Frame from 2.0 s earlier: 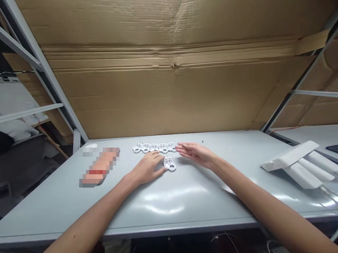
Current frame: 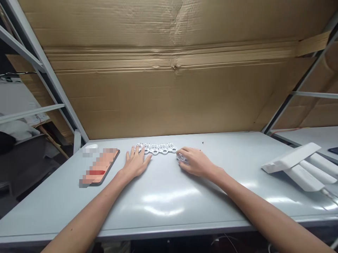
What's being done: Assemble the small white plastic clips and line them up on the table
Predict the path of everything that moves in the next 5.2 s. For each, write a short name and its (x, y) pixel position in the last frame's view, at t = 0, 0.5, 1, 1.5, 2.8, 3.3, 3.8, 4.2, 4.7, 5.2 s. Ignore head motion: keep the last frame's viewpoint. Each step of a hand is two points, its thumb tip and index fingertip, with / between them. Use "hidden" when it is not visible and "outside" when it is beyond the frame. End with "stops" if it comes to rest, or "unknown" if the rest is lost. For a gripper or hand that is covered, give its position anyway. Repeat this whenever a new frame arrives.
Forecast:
white plastic clip: (182, 157) (182, 147) (178, 145) (181, 145) (183, 145) stops
left hand: (150, 155)/(143, 147) (153, 157)/(148, 149) (154, 157)/(150, 149) (157, 161)/(156, 152) (164, 166)/(161, 154) (163, 162)/(161, 152) (164, 164)/(162, 153) (164, 165)/(164, 156) (162, 163)/(163, 156) (161, 162)/(161, 155)
right hand: (183, 161)/(178, 159) (182, 150)/(179, 150) (178, 156)/(173, 149) (179, 155)/(176, 154) (172, 166)/(169, 155) (173, 166)/(170, 154) (173, 163)/(170, 155) (172, 165)/(170, 154) (173, 168)/(169, 166) (196, 145)/(195, 148)

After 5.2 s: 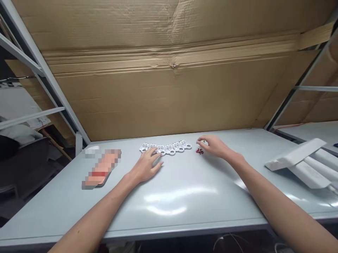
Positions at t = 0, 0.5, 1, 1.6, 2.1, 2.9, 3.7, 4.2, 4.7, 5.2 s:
white plastic clip: (144, 148) (144, 148) (144, 148) (144, 147) (144, 151) (164, 164) (171, 165) (170, 165) (164, 166) (141, 150)
tiny red insert: hidden hidden hidden (189, 142) (182, 143) (179, 149) (173, 162) hidden hidden hidden
left hand: (162, 162)/(162, 155) (168, 172)/(171, 167) (168, 173)/(171, 169) (152, 156)/(152, 151) (148, 154)/(146, 149) (169, 173)/(167, 155) (171, 173)/(170, 160) (172, 173)/(169, 161) (168, 174)/(166, 163) (143, 153)/(143, 146)
right hand: (197, 143)/(195, 147) (195, 152)/(194, 154) (197, 150)/(196, 153) (187, 142)/(187, 143) (185, 144)/(182, 142) (179, 149)/(177, 150) (175, 161)/(172, 164) (175, 165)/(171, 168) (175, 167)/(167, 167) (176, 167)/(173, 168)

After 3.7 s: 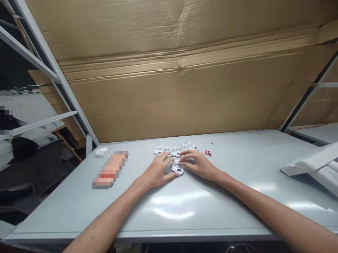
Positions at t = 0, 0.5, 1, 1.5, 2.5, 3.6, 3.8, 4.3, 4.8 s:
white plastic clip: (178, 167) (177, 167) (171, 168) (148, 151) stops
white plastic clip: (158, 150) (158, 150) (158, 150) (158, 150) (159, 157) (175, 166) (175, 166) stops
tiny red insert: hidden hidden hidden hidden hidden (189, 146) (188, 150) (185, 156) (185, 159)
left hand: (179, 175)/(177, 162) (179, 175)/(176, 163) (175, 176)/(173, 165) (150, 155)/(150, 147) (161, 161)/(161, 154) (176, 173)/(174, 159) (175, 172)/(173, 161) stops
right hand: (182, 163)/(179, 166) (182, 167)/(178, 170) (182, 169)/(174, 169) (184, 169)/(180, 170) (208, 153)/(206, 155) (193, 145)/(190, 145) (189, 147)/(187, 149) (183, 158)/(183, 160) (182, 157)/(185, 161)

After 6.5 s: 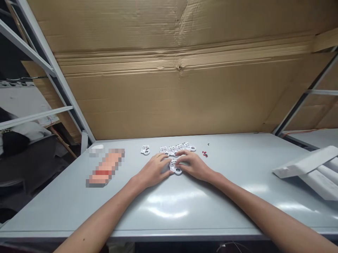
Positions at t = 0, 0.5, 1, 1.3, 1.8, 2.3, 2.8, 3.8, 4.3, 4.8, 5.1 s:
white plastic clip: (175, 167) (172, 166) (168, 168) (167, 167) (156, 148) stops
white plastic clip: (165, 150) (165, 150) (165, 150) (165, 150) (165, 150) (165, 150) (167, 160) (173, 168) stops
tiny red insert: hidden hidden hidden hidden hidden hidden hidden (180, 155) (176, 164) stops
left hand: (173, 172)/(175, 164) (170, 171)/(171, 164) (171, 176)/(171, 164) (170, 174)/(167, 163) (160, 152)/(157, 147) (163, 155)/(160, 144) (169, 165)/(170, 153) (175, 176)/(175, 164) (174, 173)/(174, 165) stops
right hand: (178, 165)/(175, 168) (180, 171)/(171, 168) (178, 175)/(167, 170) (177, 169)/(170, 169) (178, 166)/(174, 170) (195, 146)/(190, 147) (205, 152)/(204, 153) (180, 157)/(177, 156) (178, 165)/(174, 168) (180, 164)/(176, 165) (180, 165)/(176, 168)

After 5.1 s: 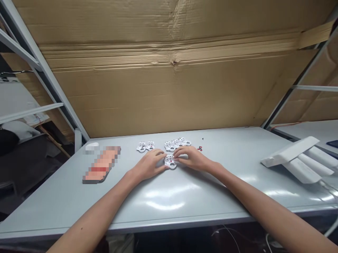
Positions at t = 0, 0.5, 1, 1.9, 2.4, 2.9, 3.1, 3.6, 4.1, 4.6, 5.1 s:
white plastic clip: (170, 162) (166, 162) (161, 150) (162, 146) (160, 146) stops
white plastic clip: (170, 146) (170, 146) (170, 146) (170, 146) (170, 151) (169, 163) stops
tiny red insert: hidden hidden hidden hidden hidden hidden hidden (196, 139) (175, 150) stops
left hand: (170, 167)/(170, 158) (170, 166)/(169, 158) (163, 155)/(163, 148) (169, 150)/(164, 145) (172, 156)/(167, 155) (171, 171)/(168, 161) stops
right hand: (176, 160)/(172, 162) (175, 159)/(172, 161) (176, 157)/(172, 159) (189, 142)/(185, 140) (200, 146)/(199, 148) (199, 150)/(198, 152) (199, 147)/(197, 148) (195, 141)/(195, 143) (175, 151)/(174, 155) stops

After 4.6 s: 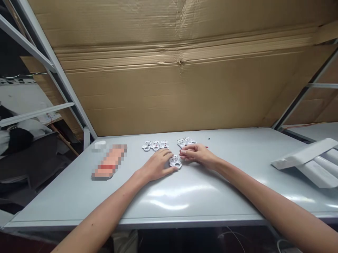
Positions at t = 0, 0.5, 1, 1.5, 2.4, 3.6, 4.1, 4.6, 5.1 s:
white plastic clip: (175, 162) (175, 163) (176, 163) (175, 162) (176, 152) (173, 145) stops
white plastic clip: (183, 143) (183, 143) (183, 143) (183, 143) (183, 143) (183, 143) (183, 143) (183, 143) (184, 150)
tiny red insert: (181, 152) (182, 151) (176, 159) hidden hidden hidden hidden hidden hidden
left hand: (178, 169)/(176, 159) (177, 169)/(175, 158) (177, 170)/(175, 159) (177, 169)/(173, 159) (164, 154)/(158, 144) (164, 155)/(157, 145) (166, 155)/(161, 144) (171, 159)/(170, 149) (171, 161)/(169, 148)
right hand: (181, 152)/(179, 155) (182, 153)/(179, 153) (179, 160)/(176, 163) (182, 163)/(175, 164) (178, 164)/(174, 158) (172, 170)/(169, 154) (172, 165)/(170, 148) (185, 149)/(179, 142) (186, 156)/(182, 155)

